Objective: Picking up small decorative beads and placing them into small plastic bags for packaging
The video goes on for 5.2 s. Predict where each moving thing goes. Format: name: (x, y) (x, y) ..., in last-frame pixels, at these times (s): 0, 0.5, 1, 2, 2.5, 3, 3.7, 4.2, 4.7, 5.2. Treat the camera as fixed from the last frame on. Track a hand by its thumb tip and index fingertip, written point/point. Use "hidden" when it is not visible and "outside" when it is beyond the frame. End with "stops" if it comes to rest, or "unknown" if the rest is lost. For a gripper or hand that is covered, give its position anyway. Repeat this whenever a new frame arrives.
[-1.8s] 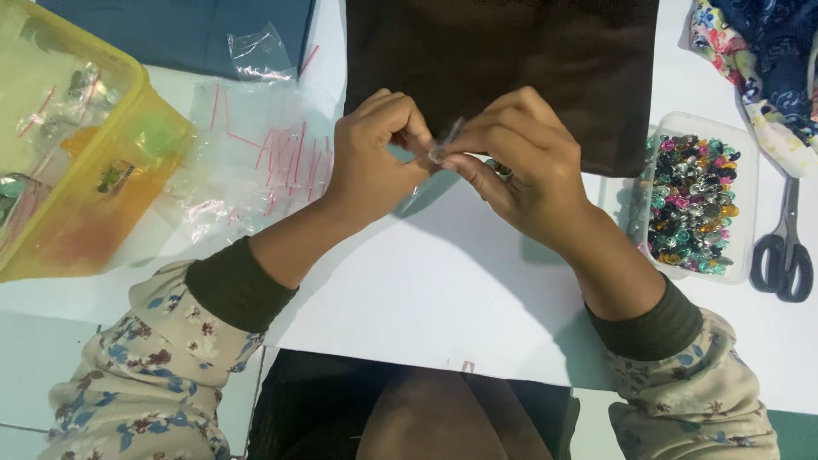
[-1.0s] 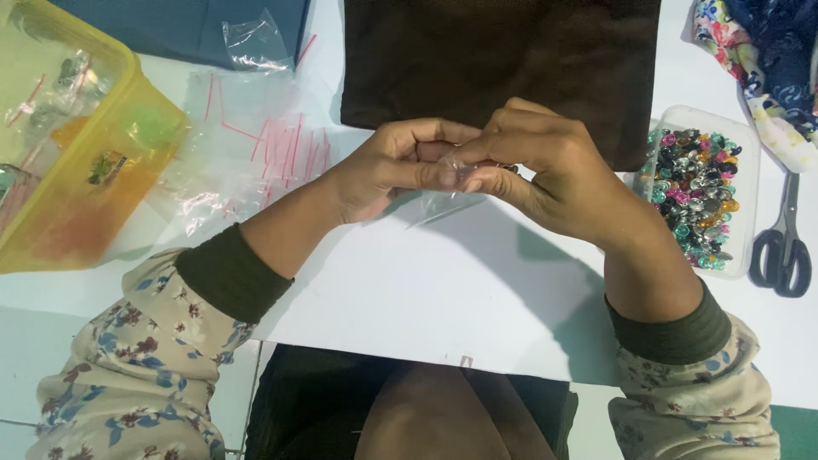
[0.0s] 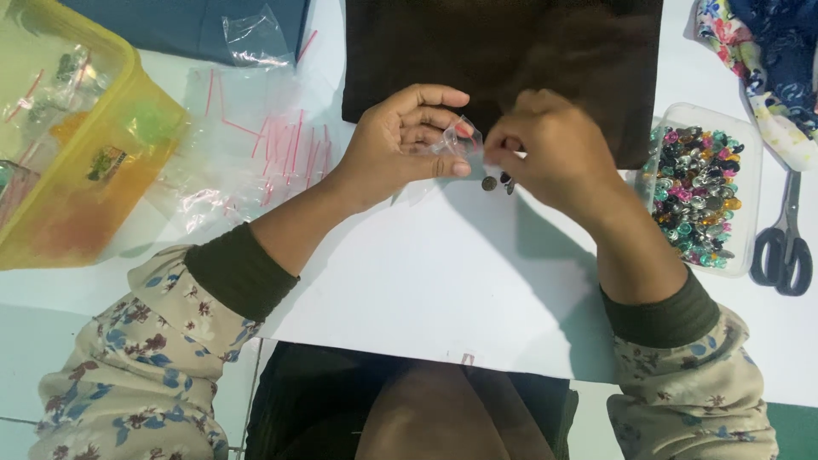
dark round bead: (491, 157) (478, 116) hidden hidden hidden hidden hidden hidden hidden hidden
dark round bead: (510, 160) (510, 160) (510, 160) (510, 160) (494, 127) (479, 127) hidden hidden hidden hidden
olive-brown round bead: (489, 183) (489, 183) (489, 183) (489, 183) (489, 183) (489, 183) (487, 152) hidden hidden hidden
dark round bead: (505, 178) (505, 178) (505, 178) (505, 178) (505, 178) (505, 178) (505, 178) (505, 178) (503, 182) (471, 130)
right hand: (491, 153)/(491, 153) (483, 115)/(484, 108) (506, 157)/(499, 155) (532, 142)/(516, 152) (506, 126)/(500, 121) (480, 130)/(479, 118) (490, 146)/(492, 146) (490, 120)/(490, 112) (507, 171)/(501, 176) (485, 131)/(480, 121)

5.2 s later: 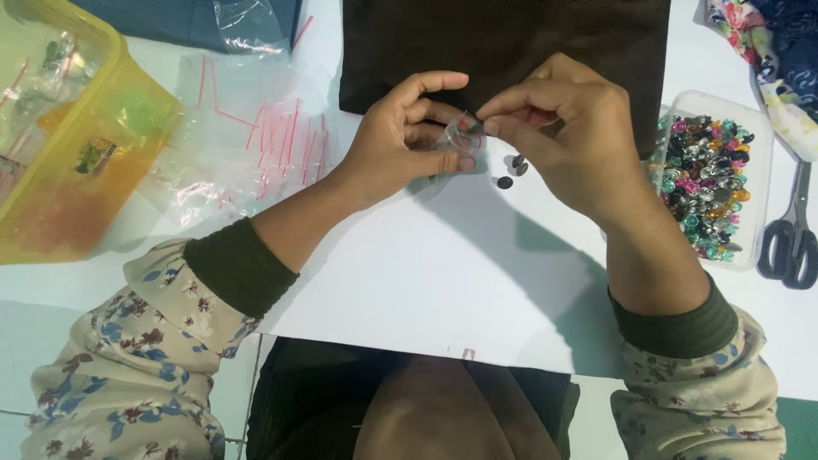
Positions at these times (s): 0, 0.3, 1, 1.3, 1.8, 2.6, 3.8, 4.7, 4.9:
small clear zip bag: (449, 149) (448, 151) (450, 150) (450, 151) (450, 149) (447, 148) (462, 130) (387, 136) (295, 159)
dark round bead: (521, 169) (521, 169) (499, 110) hidden hidden hidden hidden hidden hidden
left hand: (475, 169)/(465, 82) (474, 167)/(463, 85) (474, 167)/(464, 84) (472, 169)/(463, 83) (474, 168)/(465, 87) (470, 145)/(463, 83) (461, 134)/(479, 88) (380, 111)/(380, 96) (253, 130)/(258, 114)
right hand: (487, 118)/(482, 109) (541, 131)/(518, 138) (505, 108)/(505, 103) (502, 125)/(492, 120) (543, 147)/(524, 161) (517, 185)/(512, 188) (485, 124)/(493, 115) (402, 114)/(409, 108) (293, 139)/(290, 83)

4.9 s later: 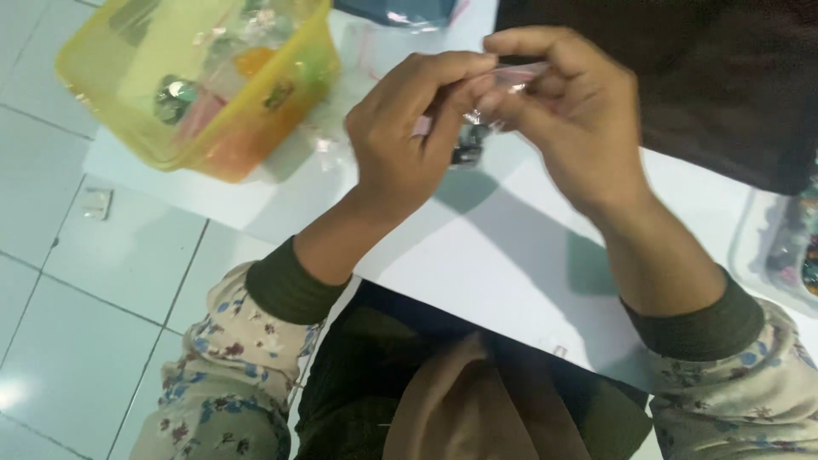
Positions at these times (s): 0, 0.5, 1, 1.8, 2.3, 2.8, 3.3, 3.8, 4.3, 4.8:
small clear zip bag: (486, 112) (179, 50) (177, 40) (213, 70) (207, 54) (199, 73) hidden hidden hidden hidden
left hand: (477, 76)/(487, 62) outside/(111, 5) (131, 13)/(134, 16) (187, 100)/(186, 117) (170, 97)/(174, 114) (178, 83)/(178, 65) (419, 24)/(421, 5) outside (816, 258)/outside outside
right hand: (477, 97)/(492, 46) (199, 62)/(222, 51) (223, 8)/(215, 7) (268, 74)/(270, 82) (260, 63)/(278, 79) (244, 71)/(233, 73) (463, 28)/(438, 27) outside outside outside

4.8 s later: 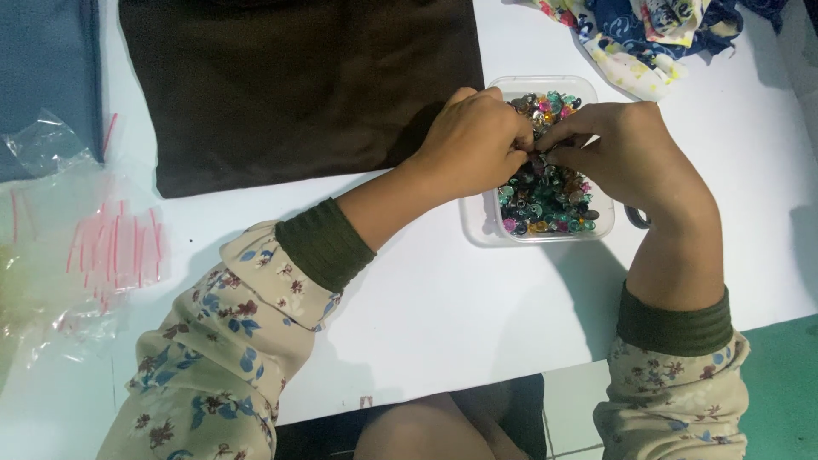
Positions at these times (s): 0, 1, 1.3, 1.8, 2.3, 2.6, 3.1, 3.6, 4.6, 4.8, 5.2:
smoky faceted bead: hidden hidden hidden hidden hidden (484, 136) (329, 176) (325, 191) stops
smoky faceted bead: hidden hidden hidden hidden hidden (516, 108) (341, 184) stops
left hand: (520, 154)/(525, 154) (513, 146)/(539, 139) (522, 169)/(525, 157) (502, 160)/(510, 158) (514, 147)/(507, 158) (476, 139)/(466, 142) (316, 184)/(313, 178) (308, 197)/(307, 194) (493, 173)/(500, 174) (493, 161)/(503, 177) (508, 159)/(518, 174)
right hand: (554, 156)/(541, 147) (576, 150)/(550, 130) (566, 140)/(556, 130) (539, 176)/(536, 169) (543, 143)/(539, 137) (513, 104)/(526, 114) (343, 188)/(346, 181) (338, 188)/(338, 186) (561, 146)/(547, 136) (559, 182)/(547, 171) (581, 172)/(571, 156)

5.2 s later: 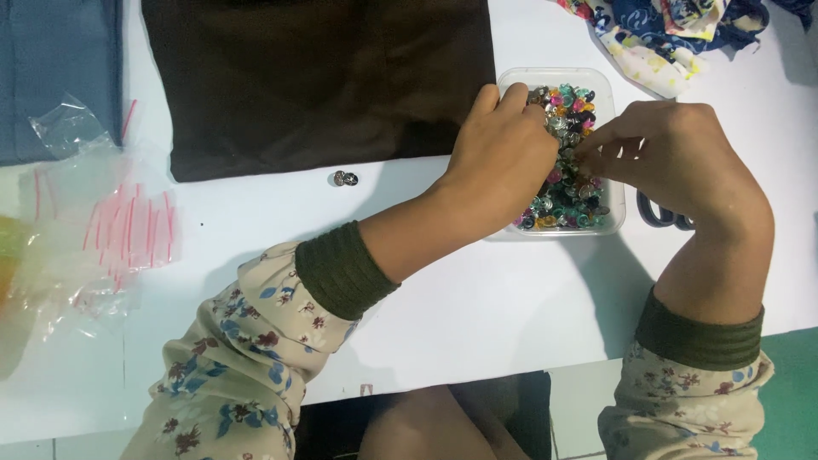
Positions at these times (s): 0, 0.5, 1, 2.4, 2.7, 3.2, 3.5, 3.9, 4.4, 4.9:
smoky faceted bead: hidden hidden (573, 108) (353, 187) (355, 185) stops
smoky faceted bead: hidden hidden hidden hidden hidden hidden hidden (553, 109) (548, 89) (531, 95)
left hand: (520, 152)/(530, 168) (519, 158)/(520, 173) (534, 135)/(528, 143) (311, 164)/(291, 183) (379, 180)/(360, 187) (537, 154)/(534, 151) (552, 123)/(575, 108) (561, 122)/(565, 103) (551, 99)/(552, 88) (541, 103)/(552, 102)
right hand: (595, 168)/(585, 151) (583, 160)/(570, 151) (579, 106)/(579, 107) (354, 187)/(346, 182) (408, 155)/(399, 163) (579, 131)/(588, 122) (590, 130)/(582, 128) (573, 102)/(578, 101) (569, 86)/(565, 84) (555, 118)/(551, 110)

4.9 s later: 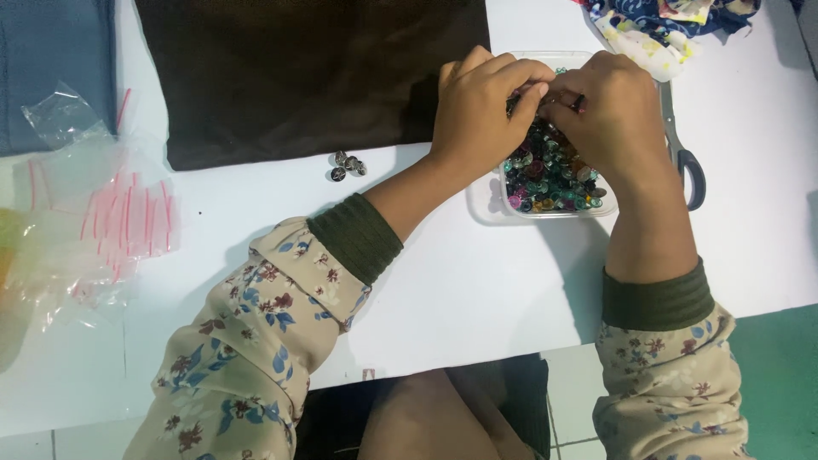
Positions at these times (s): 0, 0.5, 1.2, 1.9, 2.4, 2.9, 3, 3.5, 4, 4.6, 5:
smoky faceted bead: (529, 79) (510, 86) (338, 189) (341, 183) (341, 185) (341, 188) (341, 188) (341, 188) (341, 188) hidden hidden
smoky faceted bead: hidden (528, 81) (358, 181) stops
smoky faceted bead: hidden hidden hidden hidden hidden hidden hidden hidden hidden (456, 140) (336, 186)
smoky faceted bead: hidden hidden hidden hidden hidden hidden hidden hidden hidden (489, 123) (359, 194)
left hand: (539, 86)/(550, 85) (506, 96)/(520, 83) (329, 199)/(322, 170) (328, 192)/(321, 169) (331, 164)/(327, 146) (512, 165)/(522, 159) (523, 157)/(538, 160) (529, 164)/(550, 157) (544, 148)/(547, 155) (438, 142)/(460, 137) (327, 194)/(329, 184)
right hand: (553, 103)/(549, 95) (538, 75)/(540, 76) (356, 178)/(357, 180) (363, 179)/(353, 178) (433, 120)/(415, 114) (584, 120)/(572, 107) (589, 130)/(578, 118) (590, 175)/(586, 169) (600, 147)/(587, 143) (502, 109)/(503, 120) (371, 188)/(367, 188)

